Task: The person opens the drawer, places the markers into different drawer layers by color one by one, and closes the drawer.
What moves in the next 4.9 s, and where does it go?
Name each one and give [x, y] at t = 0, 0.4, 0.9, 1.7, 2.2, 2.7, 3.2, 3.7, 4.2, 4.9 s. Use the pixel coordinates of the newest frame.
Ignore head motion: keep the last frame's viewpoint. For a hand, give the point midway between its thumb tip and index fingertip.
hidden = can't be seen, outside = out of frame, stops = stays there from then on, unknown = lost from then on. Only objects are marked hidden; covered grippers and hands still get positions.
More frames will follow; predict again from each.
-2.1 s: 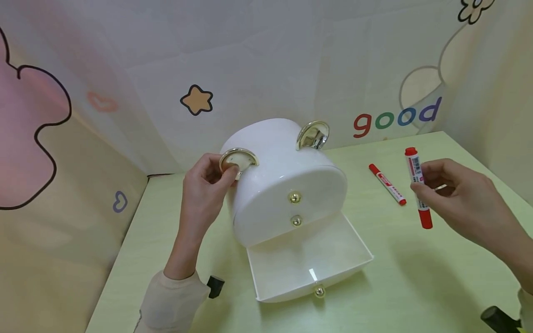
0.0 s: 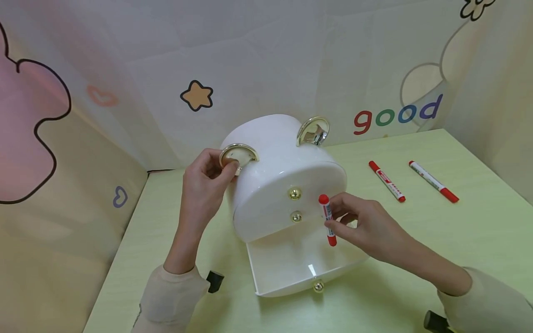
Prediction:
red-capped white marker: [328, 220] [321, 228] [331, 236] [335, 238] [301, 251] stops
right hand: [324, 218] [317, 230] [323, 235] [333, 235] [338, 228] [350, 213] [368, 198] [391, 186] [420, 175] [433, 174]

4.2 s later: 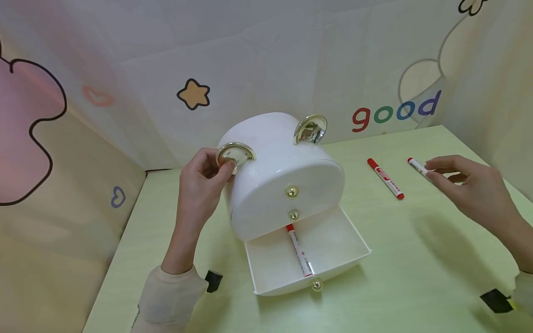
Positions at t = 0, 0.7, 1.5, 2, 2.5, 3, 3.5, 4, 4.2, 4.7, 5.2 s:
red-capped white marker: [386, 179] [386, 179] [386, 179] [386, 179] [386, 179] [384, 178] [385, 177] [388, 176] [390, 177] [396, 182] [403, 193]
right hand: [418, 172] [431, 171] [397, 171] [386, 175] [381, 179] [382, 181] [384, 182] [386, 180] [388, 181] [394, 186] [401, 197]

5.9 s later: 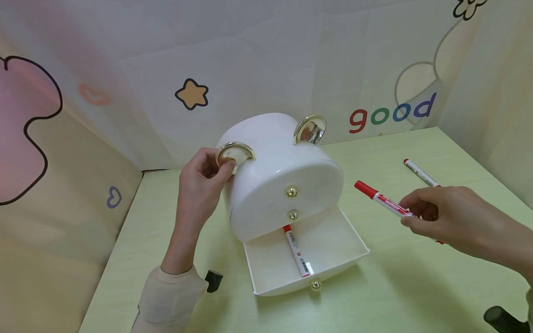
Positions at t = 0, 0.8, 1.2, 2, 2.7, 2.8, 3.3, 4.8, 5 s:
red-capped white marker: [397, 210] [378, 231] [367, 234] [341, 230] [332, 226] [325, 229] [297, 251] stops
right hand: [393, 215] [375, 236] [364, 238] [333, 231] [328, 223] [325, 223] [325, 223] [380, 181] [387, 175]

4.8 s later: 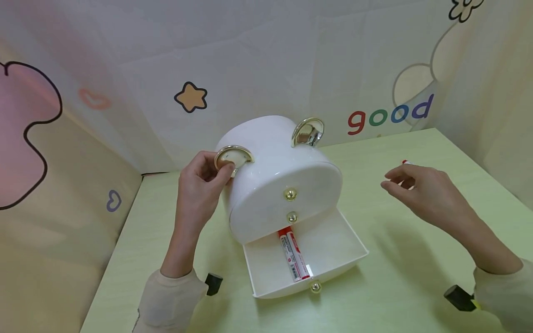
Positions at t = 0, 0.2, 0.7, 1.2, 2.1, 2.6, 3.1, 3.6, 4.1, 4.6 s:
red-capped white marker: [406, 163] [406, 163] [406, 163] [406, 163] [406, 163] [406, 163] [414, 179] [419, 181] [415, 184] [381, 184]
right hand: [378, 182] [386, 176] [401, 165] [415, 159] [425, 168] [423, 174] [416, 177] [413, 177] [412, 180] [392, 180]

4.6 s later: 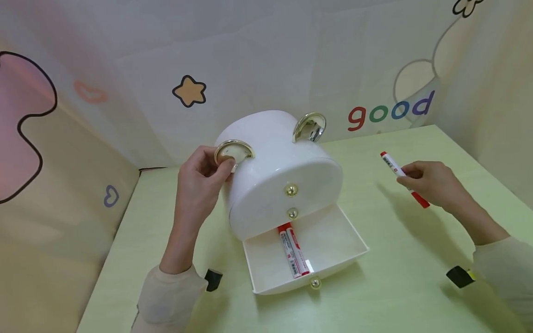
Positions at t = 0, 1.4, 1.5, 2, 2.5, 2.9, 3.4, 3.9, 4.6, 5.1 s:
red-capped white marker: [404, 179] [398, 213] [397, 217] [388, 233] [371, 239] [353, 237] [338, 237] [328, 237] [308, 244] [308, 244]
right hand: [393, 177] [376, 207] [375, 210] [365, 224] [351, 232] [337, 230] [325, 228] [321, 223] [323, 222] [327, 227]

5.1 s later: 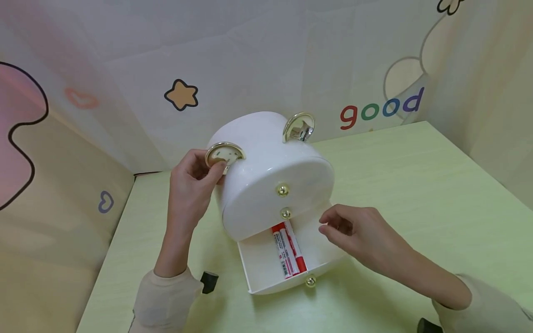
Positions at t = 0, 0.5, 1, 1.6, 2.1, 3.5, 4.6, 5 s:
white drawer with gold knob: [298, 250] [298, 250] [298, 250] [298, 250] [296, 244] [291, 234] [288, 231] [287, 229]
right hand: [320, 225] [321, 247] [312, 270] [306, 278] [307, 270] [299, 253] [295, 244] [293, 240]

